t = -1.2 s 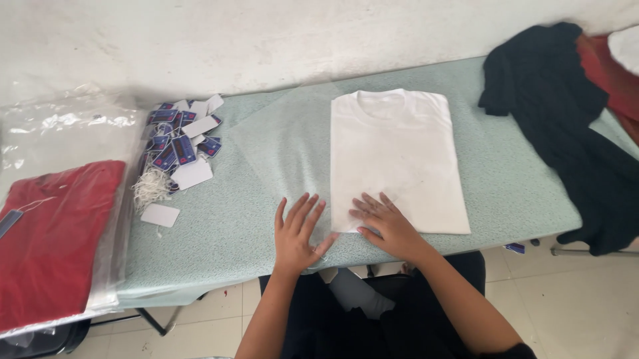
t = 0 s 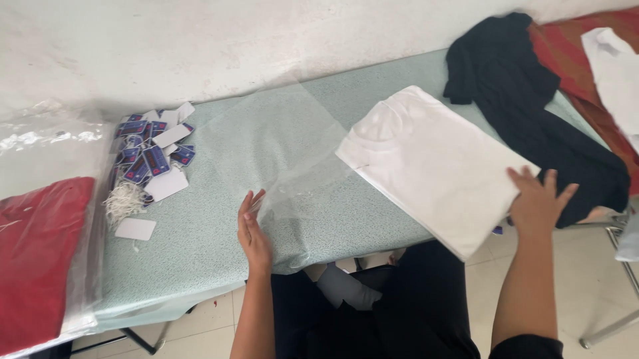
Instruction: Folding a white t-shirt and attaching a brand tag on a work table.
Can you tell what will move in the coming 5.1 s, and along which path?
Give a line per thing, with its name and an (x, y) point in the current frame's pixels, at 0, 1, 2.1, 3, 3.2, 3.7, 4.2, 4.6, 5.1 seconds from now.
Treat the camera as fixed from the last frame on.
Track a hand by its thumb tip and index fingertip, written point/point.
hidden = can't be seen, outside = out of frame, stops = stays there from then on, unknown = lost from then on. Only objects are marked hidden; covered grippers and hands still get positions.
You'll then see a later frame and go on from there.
folded white t-shirt: (439, 170) (456, 171) (410, 159) (388, 162) stops
clear plastic bag: (275, 165) (280, 164) (264, 187) (249, 198) stops
blue brand tag with string: hidden hidden hidden hidden hidden (163, 177) (198, 134) (312, 147) (329, 163)
left hand: (247, 214)/(252, 192) (232, 227)/(233, 199) (269, 295)/(258, 280) (185, 172)/(175, 172) (184, 174)/(178, 173) (176, 182)/(171, 184) (161, 124)/(172, 125) (300, 112)/(312, 121) (321, 141)/(320, 122)
right hand: (523, 191)/(508, 171) (454, 168)/(453, 165) (356, 134)/(369, 116) (343, 131)/(347, 119) (342, 131)/(347, 118) (343, 131)/(348, 118) (343, 134)/(347, 121) (353, 122)/(357, 110) (335, 143)/(335, 136)

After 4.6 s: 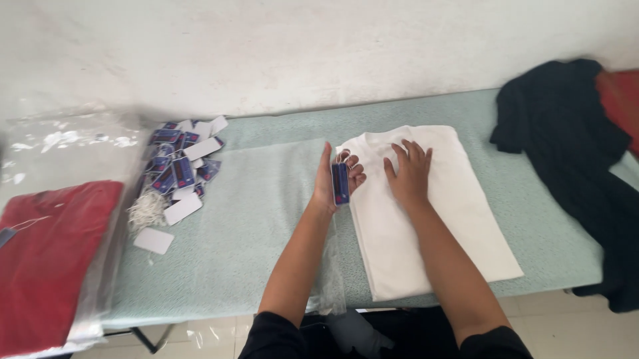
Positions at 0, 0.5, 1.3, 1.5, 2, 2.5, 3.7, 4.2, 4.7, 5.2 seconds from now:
blue brand tag with string: (340, 183) (356, 200) (355, 201) (367, 193) (389, 187) (401, 207) (409, 210) stops
left hand: (333, 146)/(344, 157) (351, 176)/(352, 155) (345, 169)/(357, 153) (367, 176)/(370, 156) (392, 199)/(393, 184) (396, 207)/(397, 193) (408, 225)/(407, 217) (408, 225)/(406, 216) (408, 223)/(407, 215) (406, 217)/(406, 212)
right hand: (386, 160)/(393, 147) (365, 180)/(366, 174) (376, 168)/(373, 163) (405, 151)/(404, 148) (415, 153)/(415, 150) (414, 151)/(414, 148) (409, 169)/(404, 167) (410, 167)/(406, 168) (407, 161)/(405, 156) (429, 164)/(418, 160)

